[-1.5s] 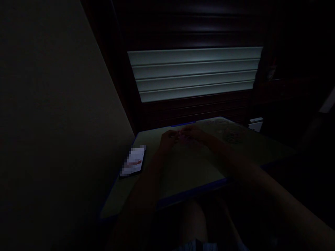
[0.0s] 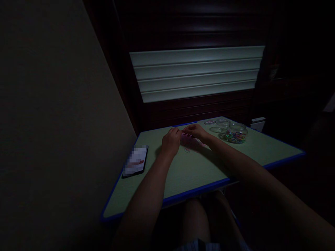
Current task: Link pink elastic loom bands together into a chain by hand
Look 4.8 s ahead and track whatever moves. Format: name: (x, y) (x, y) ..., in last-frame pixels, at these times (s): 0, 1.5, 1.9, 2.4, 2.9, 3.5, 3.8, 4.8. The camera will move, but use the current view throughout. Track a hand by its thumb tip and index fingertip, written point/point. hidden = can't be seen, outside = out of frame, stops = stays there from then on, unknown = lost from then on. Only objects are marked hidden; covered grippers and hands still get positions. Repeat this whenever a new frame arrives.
small pinkish elastic band: (182, 132) (181, 132) (180, 132) (179, 130) (181, 132) (190, 127) (205, 121) hidden
right hand: (183, 130)/(183, 133) (183, 131)/(183, 132) (182, 132)/(182, 134) (181, 130)/(182, 130) (182, 131)/(182, 132) (193, 124)/(192, 125) (208, 119)/(207, 120) (237, 112)/(238, 114)

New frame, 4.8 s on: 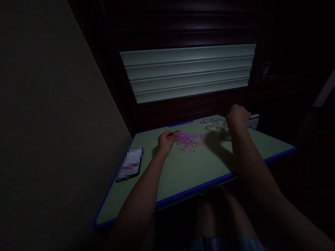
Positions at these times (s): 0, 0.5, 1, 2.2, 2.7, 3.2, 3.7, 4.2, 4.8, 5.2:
right hand: (231, 110)/(232, 112) (210, 118)/(210, 118) (188, 131)/(187, 132) (180, 131)/(184, 130) (184, 128)/(182, 129) (183, 131)/(182, 133) (180, 131)/(182, 132) (180, 133)/(181, 134) (179, 136)/(180, 137) (181, 131)/(180, 132)

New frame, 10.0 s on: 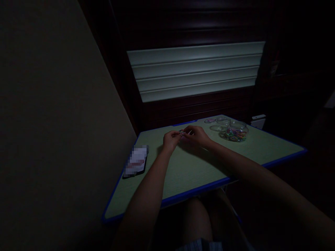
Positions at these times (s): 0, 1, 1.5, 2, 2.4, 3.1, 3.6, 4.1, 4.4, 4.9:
small dark elastic band: (182, 133) (192, 131) (213, 123) (235, 115) hidden hidden hidden hidden hidden hidden
left hand: (183, 134)/(181, 134) (184, 135)/(183, 135) (184, 136)/(182, 135) (184, 136)/(183, 136) (184, 136)/(182, 136) (181, 135)/(181, 136) (180, 136)/(182, 137) (178, 137)/(179, 138) stops
right hand: (184, 134)/(183, 133) (195, 128)/(194, 130) (229, 114)/(226, 115) (243, 113)/(240, 113) (241, 116)/(240, 116) (203, 125)/(202, 127) (192, 134)/(191, 134) (188, 124)/(186, 126) (188, 126)/(185, 125) (183, 132)/(183, 130)

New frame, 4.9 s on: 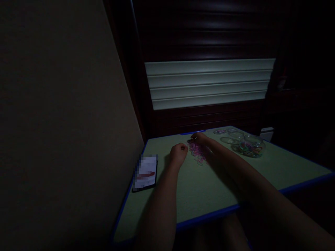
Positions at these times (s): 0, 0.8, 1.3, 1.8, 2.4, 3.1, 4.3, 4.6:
small colored elastic band: hidden hidden (196, 137) (200, 142) (196, 143) stops
left hand: (186, 148)/(188, 148) (186, 148)/(187, 149) (188, 147)/(189, 148) (194, 147)/(194, 148) (194, 144)/(194, 146) (192, 144)/(192, 146) (194, 146)/(193, 146) (194, 148)/(195, 147)
right hand: (192, 141)/(191, 139) (193, 140)/(194, 137) (197, 135)/(194, 137) (203, 141)/(200, 141) (198, 143)/(196, 144) (197, 143)/(195, 144) (195, 144)/(192, 144) (197, 140)/(195, 141)

